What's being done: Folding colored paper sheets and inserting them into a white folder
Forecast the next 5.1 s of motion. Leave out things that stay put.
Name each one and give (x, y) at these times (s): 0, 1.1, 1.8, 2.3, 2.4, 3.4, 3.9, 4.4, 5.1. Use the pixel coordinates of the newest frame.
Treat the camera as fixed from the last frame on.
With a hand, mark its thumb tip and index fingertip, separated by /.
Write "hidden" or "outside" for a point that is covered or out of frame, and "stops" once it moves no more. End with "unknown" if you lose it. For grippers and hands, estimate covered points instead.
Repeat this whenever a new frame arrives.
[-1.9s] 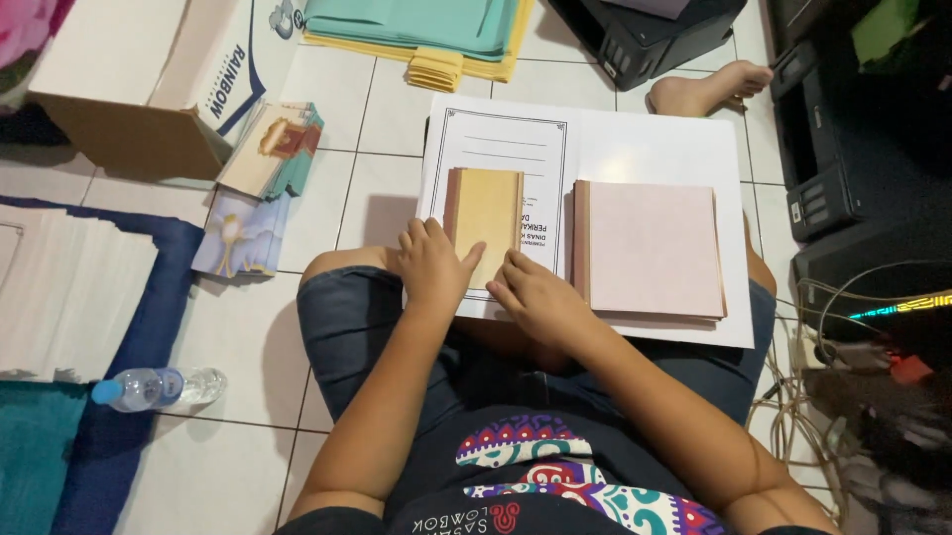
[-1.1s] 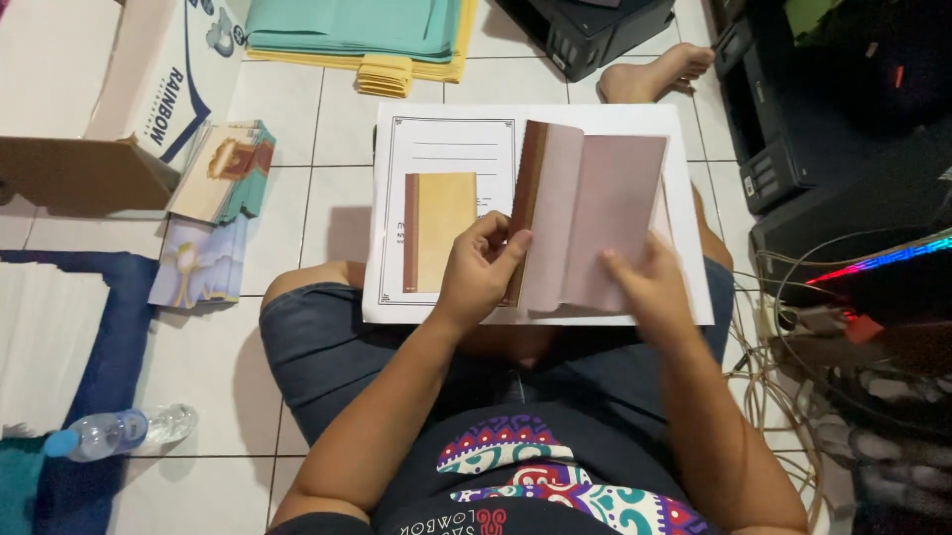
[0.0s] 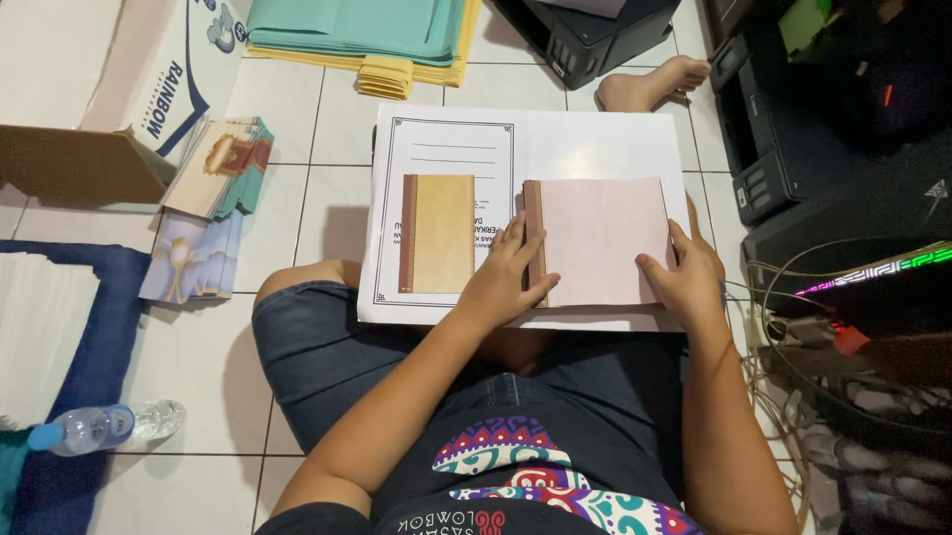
left hand: (558, 278)/(543, 233) (554, 279)/(544, 238) (543, 262)/(543, 231) (575, 256)/(570, 211) (576, 255)/(569, 210) (583, 205)/(583, 173) (569, 187)/(561, 166) (570, 190)/(569, 176) (594, 209)/(601, 185)
right hand: (641, 254)/(672, 220) (637, 258)/(672, 229) (596, 251)/(594, 214) (590, 230)/(589, 187) (590, 231)/(589, 188) (609, 250)/(622, 215) (599, 279)/(604, 238) (579, 277)/(587, 233) (602, 235)/(621, 201)

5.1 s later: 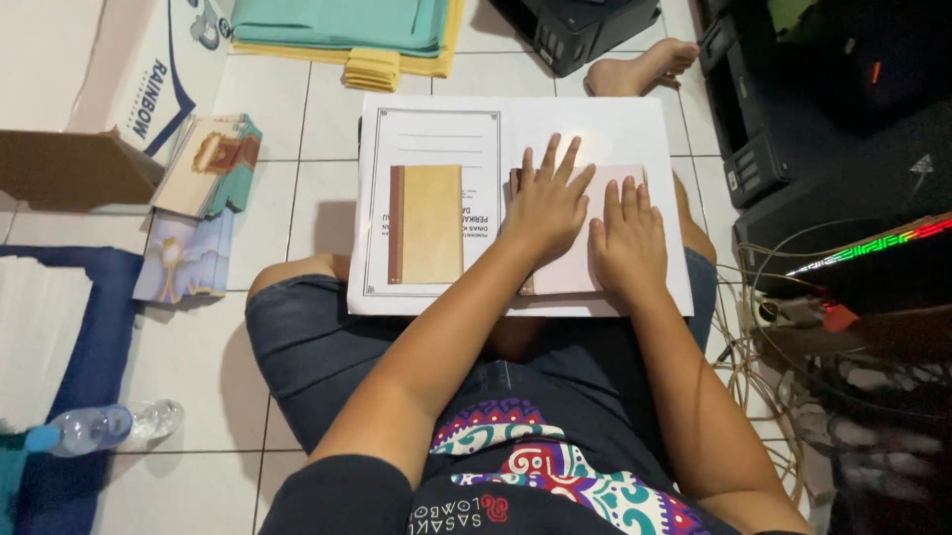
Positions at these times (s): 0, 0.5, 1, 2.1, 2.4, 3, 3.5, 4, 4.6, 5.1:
yellow folded sheet with pink inside: (425, 224) (425, 224) (426, 216) (399, 220) (483, 221) (598, 222) (585, 225) stops
left hand: (584, 195)/(591, 171) (503, 269)/(525, 251) (414, 243)/(399, 239) (373, 225)/(373, 213) (466, 229)/(460, 226) (557, 285)/(543, 224) (551, 304)/(550, 242) (549, 301)/(550, 242) (558, 279)/(547, 242) (556, 279)/(548, 242)
right hand: (593, 221)/(612, 187) (602, 220)/(618, 186) (446, 271)/(461, 231) (411, 286)/(420, 244) (492, 270)/(495, 252) (642, 242)/(657, 222) (634, 246)/(659, 220) (636, 244)/(661, 218) (581, 263)/(573, 240) (572, 227)/(577, 193)

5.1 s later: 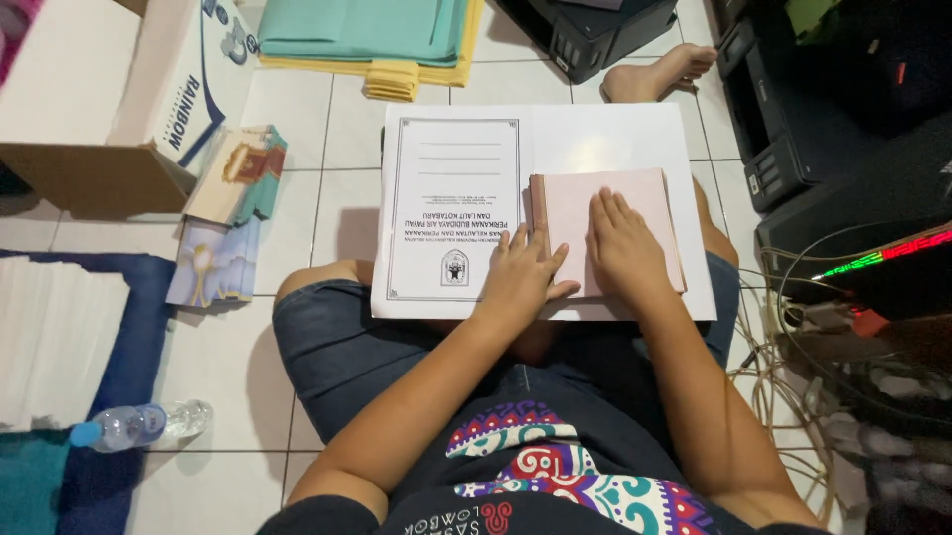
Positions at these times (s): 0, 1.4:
right hand: (590, 233)/(595, 199) (658, 215)/(656, 232)

